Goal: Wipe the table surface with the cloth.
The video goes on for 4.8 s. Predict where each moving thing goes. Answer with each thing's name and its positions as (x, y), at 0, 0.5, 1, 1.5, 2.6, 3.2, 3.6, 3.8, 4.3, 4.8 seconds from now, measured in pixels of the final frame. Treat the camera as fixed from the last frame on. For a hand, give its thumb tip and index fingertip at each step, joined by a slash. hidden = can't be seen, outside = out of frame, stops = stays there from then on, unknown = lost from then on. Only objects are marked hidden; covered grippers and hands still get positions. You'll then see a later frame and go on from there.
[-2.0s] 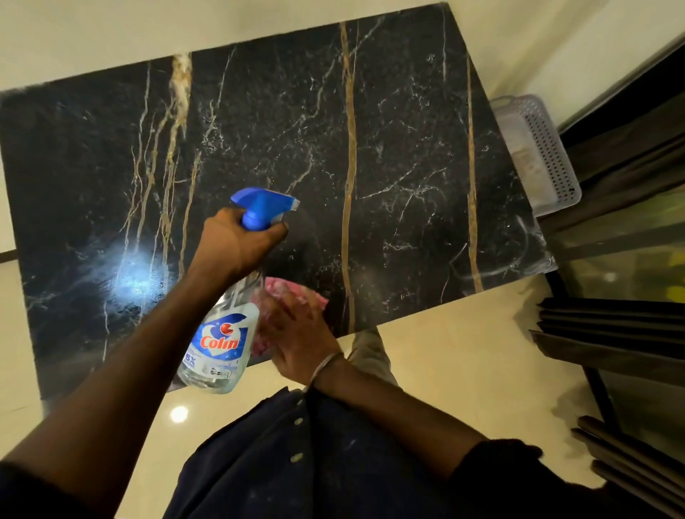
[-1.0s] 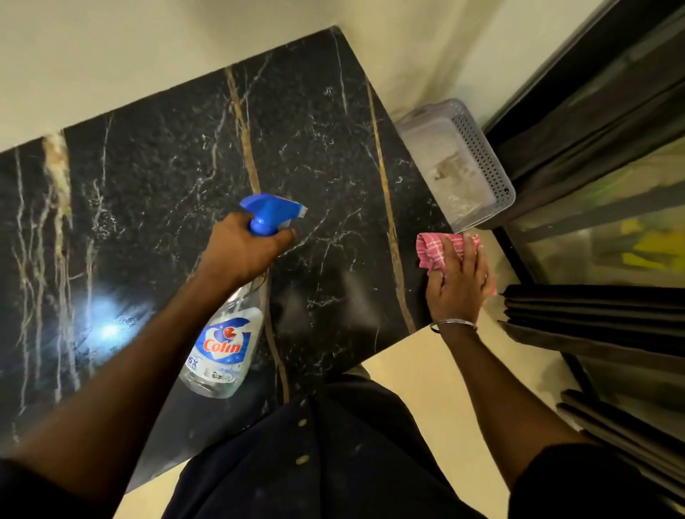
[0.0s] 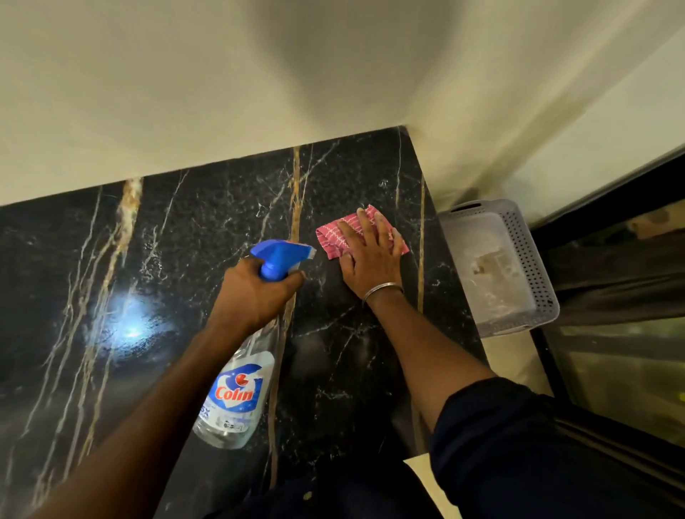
Colin spray bottle with blue trigger: (250, 355) (245, 354) (245, 330) (239, 299) (250, 306) (189, 332) (115, 378) (90, 405) (98, 432) (151, 414)
pink checked cloth: (360, 234) (383, 263) (371, 206) (356, 155) (380, 170) (346, 214) (285, 260) (274, 277) (276, 293) (288, 294)
left hand: (298, 273)/(285, 270) (292, 274)/(281, 267) (290, 252)/(278, 246) (278, 229)/(270, 222) (286, 234)/(278, 227) (230, 248)/(224, 245) (176, 288)/(170, 279) (167, 307)/(155, 301) (156, 329)/(137, 326) (211, 321)/(200, 310)
right hand: (348, 256)/(347, 226) (372, 284)/(370, 252) (359, 224)/(359, 199) (347, 176)/(342, 148) (370, 189)/(372, 166) (339, 235)/(341, 212) (295, 249)/(292, 237) (291, 270)/(283, 250) (311, 277)/(274, 268) (336, 277)/(286, 271)

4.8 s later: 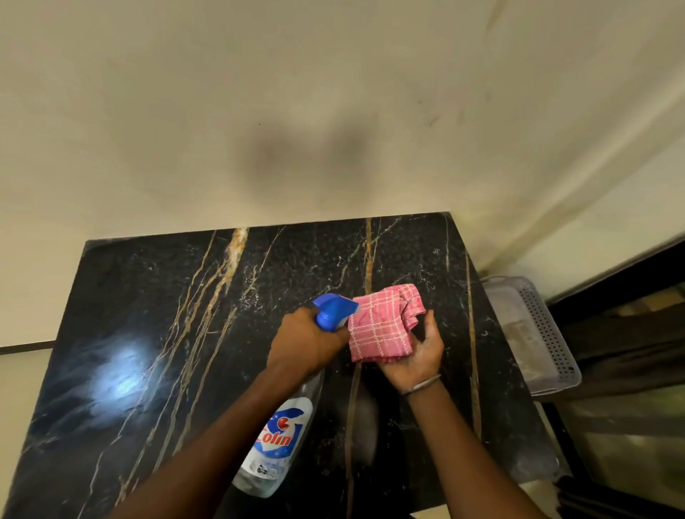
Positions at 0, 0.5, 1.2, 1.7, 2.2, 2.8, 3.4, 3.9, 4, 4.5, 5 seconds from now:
Colin spray bottle with blue trigger: (292, 403) (340, 361) (340, 306) (319, 294) (252, 304) (111, 340) (48, 379) (11, 442) (7, 462) outside outside
pink checked cloth: (384, 322) (463, 285) (404, 225) (446, 222) (365, 232) (207, 243) (102, 251) (77, 288) (74, 308) (38, 450) outside
left hand: (347, 329)/(333, 322) (387, 293)/(373, 289) (375, 252)/(365, 250) (351, 241)/(342, 237) (287, 245)/(280, 247) (146, 267)/(139, 275) (63, 287)/(63, 304) (23, 339)/(21, 361) (16, 357)/(17, 379) outside outside
right hand: (427, 310)/(382, 304) (477, 279)/(470, 271) (396, 240)/(398, 219) (434, 234)/(447, 217) (346, 239)/(359, 219) (191, 265)/(193, 233) (92, 276)/(84, 244) (68, 312)/(57, 286) (64, 333)/(52, 306) (24, 499)/(3, 466) outside

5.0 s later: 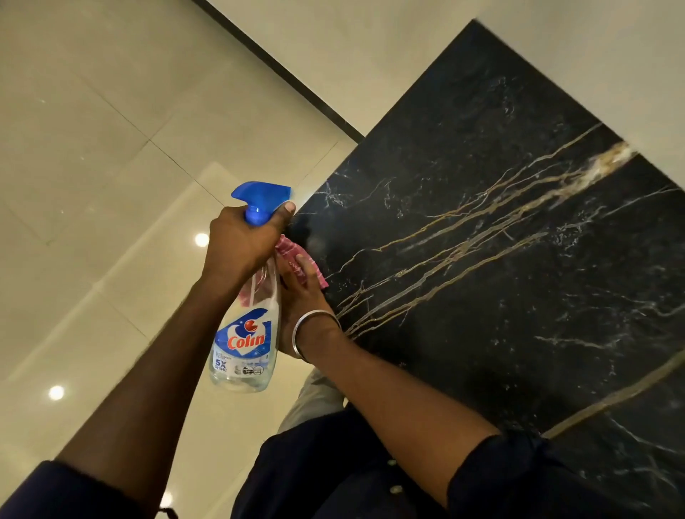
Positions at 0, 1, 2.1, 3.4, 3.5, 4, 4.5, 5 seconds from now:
Colin spray bottle with blue trigger: (252, 303) (423, 377) (614, 477) (590, 316) (565, 300) (434, 205) (443, 246) (593, 402)
pink checked cloth: (294, 265) (425, 398) outside outside outside (491, 156) (500, 245) (679, 406)
left hand: (287, 199)/(269, 228) (524, 314)/(481, 323) outside outside/(661, 280) outside/(635, 259) (532, 141)/(488, 156) (544, 181)/(500, 187) outside/(646, 339)
right hand: (254, 321)/(251, 266) (393, 434)/(391, 390) outside outside (651, 318)/outside (449, 171)/(473, 146) (470, 268)/(480, 231) (643, 418)/(660, 383)

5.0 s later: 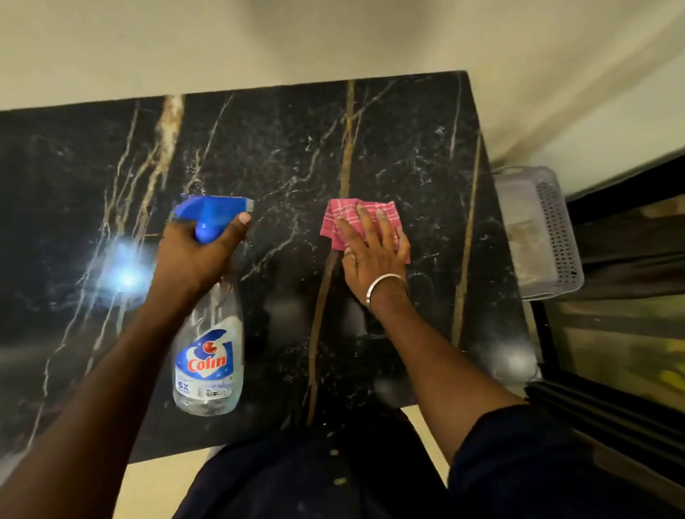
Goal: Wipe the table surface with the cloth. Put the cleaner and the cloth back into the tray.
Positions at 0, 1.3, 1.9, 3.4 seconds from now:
Colin spray bottle with blue trigger: (211, 319) (141, 325) (63, 291) (545, 204)
pink checked cloth: (363, 226) (322, 273) (272, 154) (535, 225)
left hand: (244, 212)/(234, 231) (125, 241)/(141, 254) outside/(37, 161) (557, 209)/(544, 194)
right hand: (351, 256)/(344, 222) (328, 298)/(324, 259) (286, 188)/(274, 130) (514, 245)/(519, 222)

